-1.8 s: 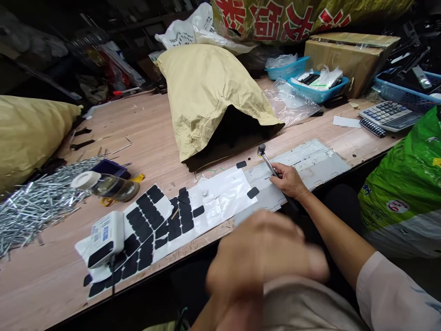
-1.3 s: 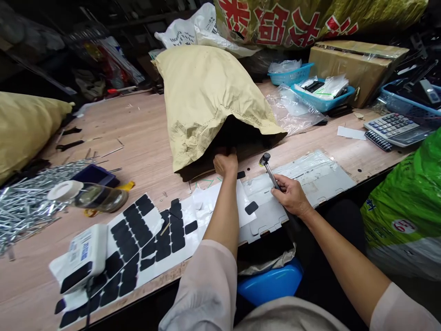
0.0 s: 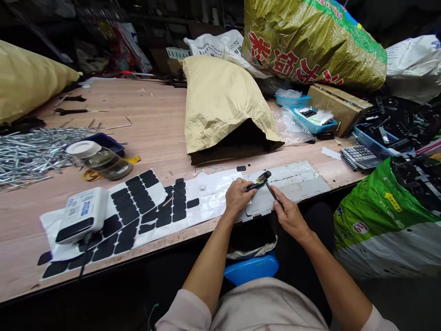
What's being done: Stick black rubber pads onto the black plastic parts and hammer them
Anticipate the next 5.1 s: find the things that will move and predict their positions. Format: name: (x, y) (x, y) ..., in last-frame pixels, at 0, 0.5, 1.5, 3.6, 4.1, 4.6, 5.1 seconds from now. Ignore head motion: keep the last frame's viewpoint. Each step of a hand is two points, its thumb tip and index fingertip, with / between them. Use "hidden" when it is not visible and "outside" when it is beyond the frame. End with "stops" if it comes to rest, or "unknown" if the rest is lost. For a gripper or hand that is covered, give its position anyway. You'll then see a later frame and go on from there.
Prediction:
small hammer: (271, 190) (265, 192) (278, 167) (276, 166) (277, 165) stops
black plastic part: (252, 187) (251, 186) (273, 235) hidden hidden hidden hidden
left hand: (254, 190)/(255, 185) (254, 189)/(255, 186) (268, 236)/(269, 231) (233, 148)/(222, 151) unknown
right hand: (275, 202)/(271, 185) (270, 205)/(263, 186) (277, 173)/(274, 173) stops

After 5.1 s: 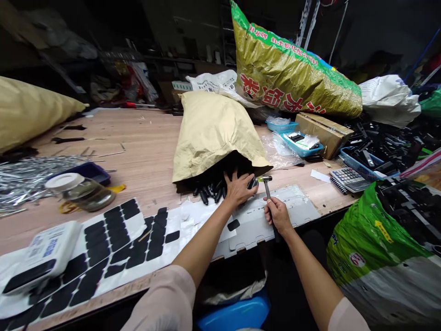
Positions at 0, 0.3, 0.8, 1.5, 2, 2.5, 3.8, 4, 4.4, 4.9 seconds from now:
small hammer: (268, 193) (268, 194) (277, 192) (282, 194) (257, 218) (250, 228) (268, 198) stops
black plastic part: hidden hidden (253, 199) (240, 216) (239, 217) (237, 218) (244, 273) hidden hidden hidden
black plastic part: hidden hidden hidden hidden hidden hidden hidden hidden (218, 195) (219, 208)
left hand: (255, 187)/(255, 177) (244, 191)/(247, 183) (254, 198)/(257, 193) (242, 217)/(243, 211) (237, 221)/(238, 216) (237, 221)/(238, 217) (238, 277)/(241, 278) (242, 284)/(246, 276) (224, 197)/(224, 193) (218, 211)/(218, 207)
right hand: (266, 200)/(264, 200) (266, 200)/(264, 200) (275, 200)/(272, 197) (283, 196)/(279, 194) (260, 231)/(258, 218) (255, 241)/(251, 225) (264, 208)/(264, 206) stops

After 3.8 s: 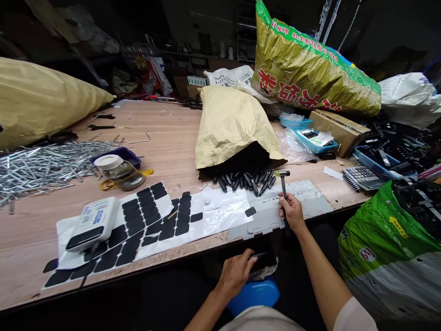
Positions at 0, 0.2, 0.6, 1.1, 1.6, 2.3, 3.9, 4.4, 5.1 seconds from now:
small hammer: (284, 188) (284, 190) (284, 189) (284, 189) (283, 189) (269, 208) (286, 186) stops
black plastic part: hidden hidden (237, 184) (236, 195) (253, 203) (254, 204) hidden hidden hidden
black plastic part: hidden hidden hidden hidden hidden hidden hidden (223, 181) (252, 202)
left hand: (254, 259)/(255, 260) (257, 265)/(259, 259) (242, 186)/(241, 183) (236, 198)/(235, 195) (254, 207)/(254, 201) (254, 206)/(255, 204) (261, 270)/(261, 272) (228, 183)/(223, 182) (249, 204)/(249, 200)
right hand: (280, 198)/(279, 196) (280, 198)/(279, 196) (280, 197)/(279, 196) (280, 197)/(279, 196) (284, 197)/(279, 197) (272, 219)/(267, 216) (280, 193)/(282, 192) stops

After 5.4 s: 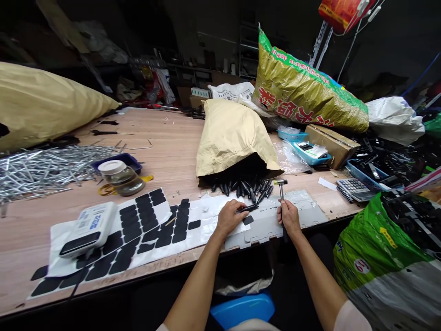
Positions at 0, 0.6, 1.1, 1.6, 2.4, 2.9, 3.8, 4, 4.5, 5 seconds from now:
small hammer: (282, 195) (264, 215) (271, 199) (286, 192) (286, 192) (287, 192) (264, 215) (261, 214) (288, 194) (289, 192)
black plastic part: (247, 209) (248, 210) (249, 209) (258, 229) hidden hidden hidden hidden hidden hidden
black plastic part: hidden hidden hidden hidden (254, 196) (250, 201) (246, 210) (247, 209) (250, 210) (259, 266)
left hand: (246, 211)/(246, 207) (247, 213)/(247, 210) (247, 213)/(247, 211) (254, 237)/(254, 232) (261, 210)/(259, 218) (250, 206)/(248, 206) (248, 212)/(248, 209) (248, 213)/(248, 209) (248, 212)/(247, 210) (254, 271)/(256, 265)
right hand: (280, 201)/(277, 202) (268, 223)/(264, 221) (272, 207)/(270, 209) (284, 197)/(282, 198) (284, 197)/(281, 199) (285, 197)/(282, 198) (269, 224)/(264, 223) (266, 224)/(260, 222) (287, 197)/(284, 199) (287, 198)/(285, 199)

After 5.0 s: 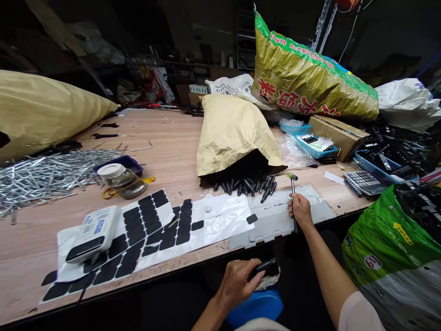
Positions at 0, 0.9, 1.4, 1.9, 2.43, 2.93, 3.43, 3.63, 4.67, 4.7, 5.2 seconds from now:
small hammer: (293, 188) (292, 188) (293, 189) (292, 189) (294, 194) (272, 216) (268, 216) (279, 196) (294, 188) stops
black plastic part: hidden (238, 189) (257, 216) (257, 214) (256, 210) (255, 210) (253, 210) (256, 209) hidden hidden hidden
left hand: (259, 270)/(262, 264) (240, 190)/(238, 190) (254, 218)/(254, 213) (255, 217)/(254, 213) (255, 213)/(254, 208) stops
right hand: (291, 195)/(288, 196) (291, 194)/(287, 197) (291, 194)/(288, 197) (291, 195)/(288, 197) (292, 202)/(290, 202) (277, 229)/(273, 215) (272, 226)/(268, 212) (279, 203)/(278, 197) (289, 192)/(290, 196) stops

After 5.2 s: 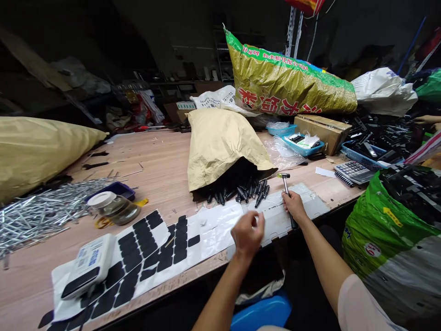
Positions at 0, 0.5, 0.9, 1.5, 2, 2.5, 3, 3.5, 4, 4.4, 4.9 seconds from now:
small hammer: (286, 188) (286, 187) (286, 187) (267, 210) (264, 213) (273, 192) (289, 186) stops
black plastic part: hidden (239, 193) (248, 214) (247, 214) (248, 213) (247, 213) (243, 213) hidden hidden hidden hidden
black plastic part: hidden hidden hidden hidden hidden hidden (259, 201) (259, 201) (259, 201) (259, 199) (247, 211)
left hand: (260, 216)/(258, 222) (241, 194)/(237, 196) (250, 217)/(248, 212) (249, 215)/(248, 212) (249, 215)/(248, 214) (248, 216)/(248, 214) (243, 222)/(244, 217) (253, 269)/(253, 268) (277, 248)/(280, 244) (259, 202)/(257, 201) (248, 214)/(247, 211)
right hand: (281, 194)/(282, 196) (281, 194)/(282, 195) (282, 193)/(283, 196) (274, 217)/(273, 225) (270, 222)/(266, 221) (276, 199)/(275, 203) (284, 189)/(286, 194) (285, 189)/(286, 194) (284, 190)/(285, 195) (285, 189)/(285, 195) (289, 190)/(287, 191)

